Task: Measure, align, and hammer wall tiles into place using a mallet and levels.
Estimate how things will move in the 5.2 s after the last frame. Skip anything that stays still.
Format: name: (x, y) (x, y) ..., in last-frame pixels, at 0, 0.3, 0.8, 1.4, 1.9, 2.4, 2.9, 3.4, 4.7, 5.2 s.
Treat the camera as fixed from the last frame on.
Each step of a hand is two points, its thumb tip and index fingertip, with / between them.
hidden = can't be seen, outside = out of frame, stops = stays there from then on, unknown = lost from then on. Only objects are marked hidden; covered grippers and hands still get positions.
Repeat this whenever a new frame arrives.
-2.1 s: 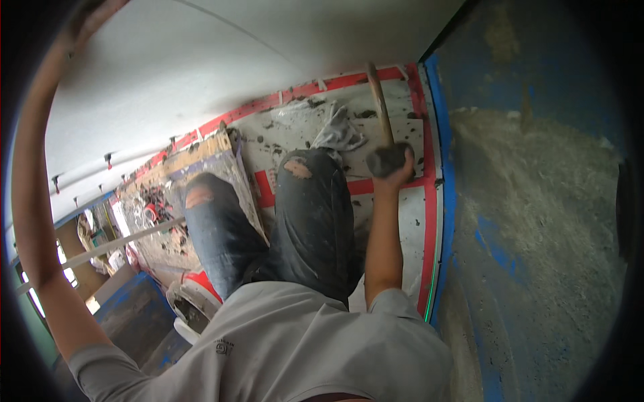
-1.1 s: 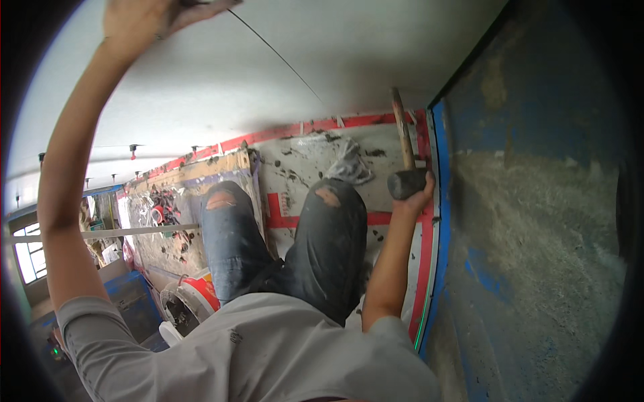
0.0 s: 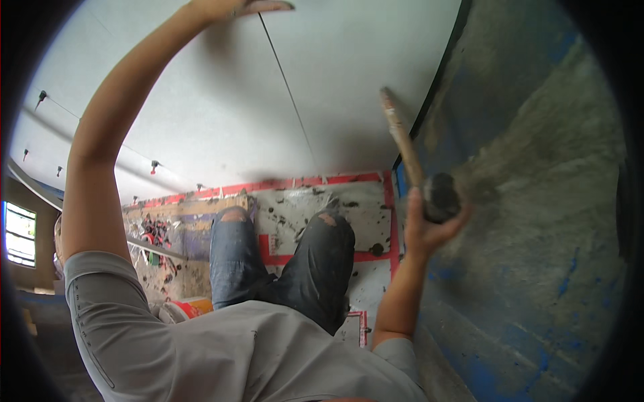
rubber mallet with wooden handle: (417, 169) (466, 108) (551, 52) hidden hidden hidden (370, 258) (386, 173) hidden (329, 320)
long aluminum straightedge: (52, 199) (52, 199) (52, 199) (52, 199) (52, 199) (52, 199) (52, 199) (52, 199) (52, 199) (32, 166)
left hand: (292, 14)/outside outside unknown
right hand: (419, 193)/(459, 185) (475, 132)/(532, 122) unknown

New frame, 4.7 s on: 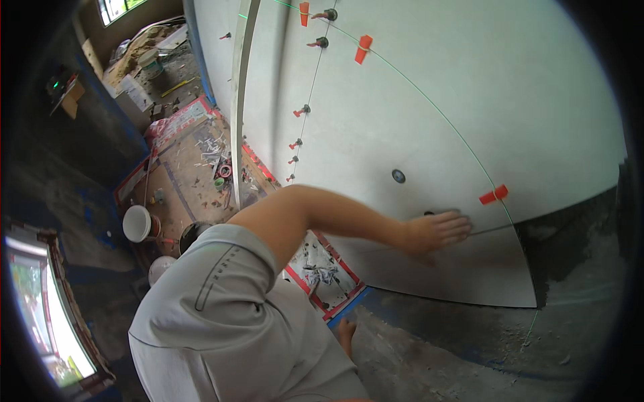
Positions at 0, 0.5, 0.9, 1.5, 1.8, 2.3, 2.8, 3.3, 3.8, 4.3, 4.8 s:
rubber mallet with wooden handle: hidden (312, 324) (325, 267) (321, 270) (319, 271) stops
long aluminum straightedge: (240, 70) (240, 84) (209, 91) (229, 132) (262, 148) (268, 112) (329, 153) (348, 148) (350, 152) (343, 150) (336, 147)
left hand: (433, 267)/(468, 236) (249, 90)/(232, 70) (218, 57)/(214, 51) (189, 45)/(203, 48) (201, 49)/(226, 36) (240, 57)/(252, 64) (244, 62)/(253, 66) (263, 54)/(273, 57) (265, 50)/(273, 55) (263, 50)/(271, 55) (260, 55)/(268, 59)
right hand: (346, 316)/(346, 323) (317, 310)/(311, 317) (322, 253)/(321, 257) (333, 245)/(317, 247) (349, 247)/(342, 245) (380, 246)/(373, 238) (400, 214)/(396, 214) (416, 195)/(410, 199) (425, 190)/(418, 189) (423, 192)/(422, 193) (413, 207)/(411, 204)

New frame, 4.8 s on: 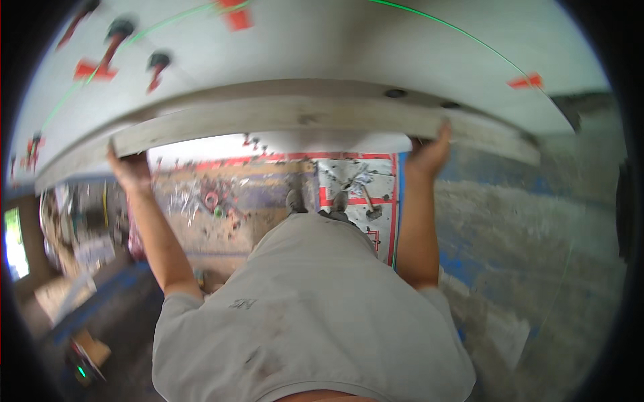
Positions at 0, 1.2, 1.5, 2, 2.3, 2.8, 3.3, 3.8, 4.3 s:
long aluminum straightedge: (287, 111) (266, 171) (272, 162) (281, 159) (292, 157) (285, 156) (267, 161) (298, 178) (296, 186)
left hand: (110, 145)/(120, 131) (227, 173)/(227, 174) (227, 162)/(227, 162) (226, 159)/(226, 157) (219, 161)/(221, 158) (217, 162)/(217, 160) (225, 160)/(226, 160) (229, 184)/(231, 181) (226, 188)/(227, 189)
right hand: (447, 124)/(435, 114) (344, 160)/(342, 161) (347, 158)/(345, 158) (347, 153)/(347, 153) (344, 153)/(342, 153) (342, 153)/(341, 152) (346, 152)/(344, 153) (343, 178)/(341, 179) (324, 185)/(321, 187)

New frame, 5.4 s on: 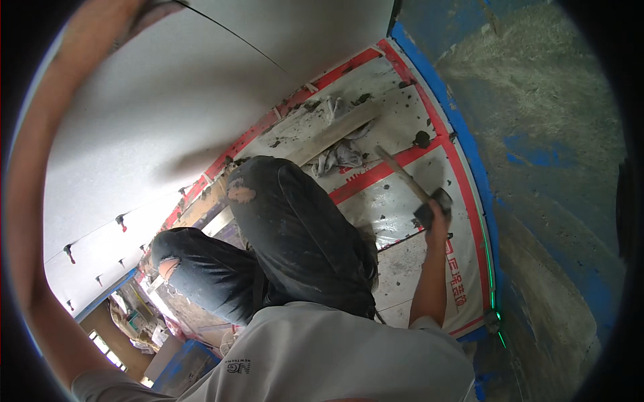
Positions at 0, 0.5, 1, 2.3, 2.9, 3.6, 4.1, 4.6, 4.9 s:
rubber mallet with wooden handle: (415, 189) (347, 102) (390, 109) (410, 81) (357, 103) (361, 116) (358, 108) (426, 89) (427, 89)
right hand: (433, 201)/(437, 196) (379, 119)/(399, 116) (401, 115)/(412, 113) (432, 89)/(443, 86) (377, 116)/(395, 115) (378, 126)/(393, 124) (374, 110)/(390, 108) (436, 88)/(449, 88) (444, 90)/(452, 88)

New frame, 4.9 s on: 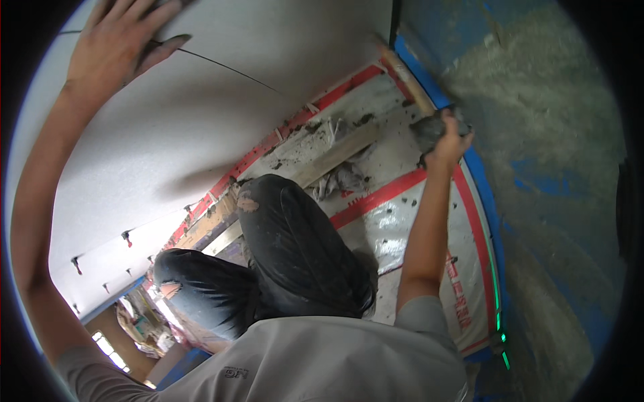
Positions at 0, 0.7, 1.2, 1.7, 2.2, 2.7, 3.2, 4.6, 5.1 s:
rubber mallet with wooden handle: (424, 104) (382, 119) (366, 118) (364, 125) (398, 108) (410, 98) (394, 93) (406, 178) (407, 209)
long aluminum straightedge: (231, 233) (231, 233) (231, 233) (231, 233) (231, 233) (231, 233) (231, 233) (231, 233) (264, 221)
left hand: (164, 48)/outside (252, 77)/(271, 51) (252, 76)/(270, 50) (254, 78)/(275, 52) (254, 78)/(274, 51) (249, 74)/(270, 48) (201, 48)/outside (151, 161)/(97, 138) (210, 254)/(221, 261)
right hand: (445, 102)/(456, 98) (401, 124)/(410, 118) (391, 118)/(406, 115) (382, 124)/(397, 121) (418, 105)/(432, 103) (419, 94)/(438, 94) (417, 95)/(436, 96) (435, 179)/(445, 154) (413, 188)/(422, 179)

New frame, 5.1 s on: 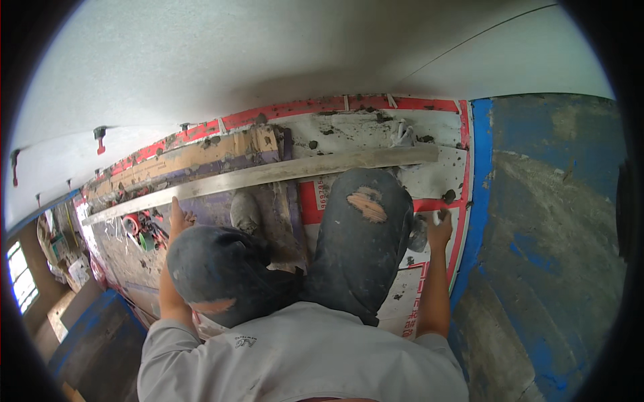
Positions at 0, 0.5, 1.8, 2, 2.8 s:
long aluminum straightedge: (247, 177) (246, 174) (242, 109) (256, 106) (210, 120)
left hand: (175, 196)/(182, 207) (170, 186)/(178, 178) (167, 129)/(174, 125) (162, 137)/(169, 131) (183, 122)/(193, 118)
right hand: (428, 213)/(435, 208) (416, 155)/(408, 153) (437, 93)/(429, 91) (429, 91)/(421, 89) (448, 97)/(438, 93)

